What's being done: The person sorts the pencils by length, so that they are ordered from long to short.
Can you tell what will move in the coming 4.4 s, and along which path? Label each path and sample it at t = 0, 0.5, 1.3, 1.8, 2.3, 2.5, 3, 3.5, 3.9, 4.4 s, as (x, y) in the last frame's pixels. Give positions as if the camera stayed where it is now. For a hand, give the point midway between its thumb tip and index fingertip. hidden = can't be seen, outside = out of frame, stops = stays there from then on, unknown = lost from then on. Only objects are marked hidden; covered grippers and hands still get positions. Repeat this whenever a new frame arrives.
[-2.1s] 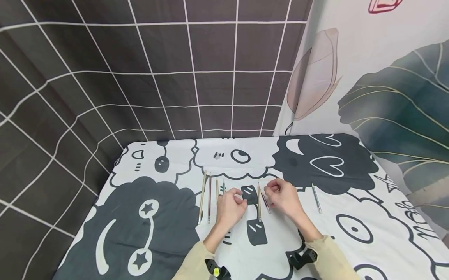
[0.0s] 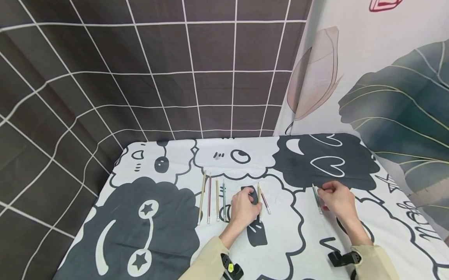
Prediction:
yellow pencil: (259, 201) (259, 201) (256, 202) (255, 202) (256, 201) (256, 201) (256, 201) (250, 199) (245, 199) (237, 197)
light teal pencil: (317, 199) (317, 199) (316, 198) (317, 198) (316, 197) (314, 196) (309, 196) (297, 195) (288, 197) (284, 196)
left hand: (260, 198) (261, 199) (258, 201) (258, 201) (259, 200) (259, 201) (259, 200) (254, 199) (247, 199) (239, 196)
right hand: (327, 191) (325, 194) (323, 196) (324, 197) (321, 196) (320, 194) (312, 193) (300, 192) (292, 193) (288, 193)

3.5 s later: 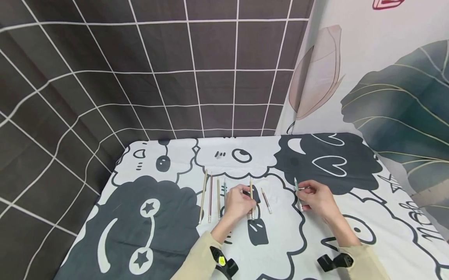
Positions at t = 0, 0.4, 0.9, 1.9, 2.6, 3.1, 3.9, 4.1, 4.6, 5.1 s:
yellow pencil: (251, 198) (246, 198) (238, 196) (234, 198) stops
light teal pencil: (298, 194) (290, 196) (285, 196) (267, 199) (262, 201) (261, 200) (245, 200) (244, 201) (240, 200) (239, 200)
left hand: (255, 199) (249, 198) (240, 195) (236, 198) (234, 202) stops
right hand: (302, 192) (293, 193) (290, 193) (271, 195) (266, 196) (264, 196) (249, 198) (247, 197) (243, 197) (243, 198)

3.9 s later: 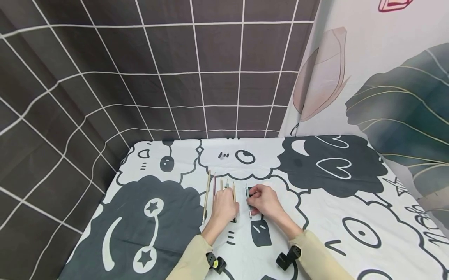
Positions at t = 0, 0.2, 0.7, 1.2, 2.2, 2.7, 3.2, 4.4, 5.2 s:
left hand: (237, 203) (237, 203) (237, 203) (237, 203) (237, 203) (238, 201) (239, 200) (230, 193) (225, 194)
right hand: (252, 199) (250, 198) (247, 198) (246, 199) (246, 199) (247, 198) (260, 194) (277, 196) (272, 199)

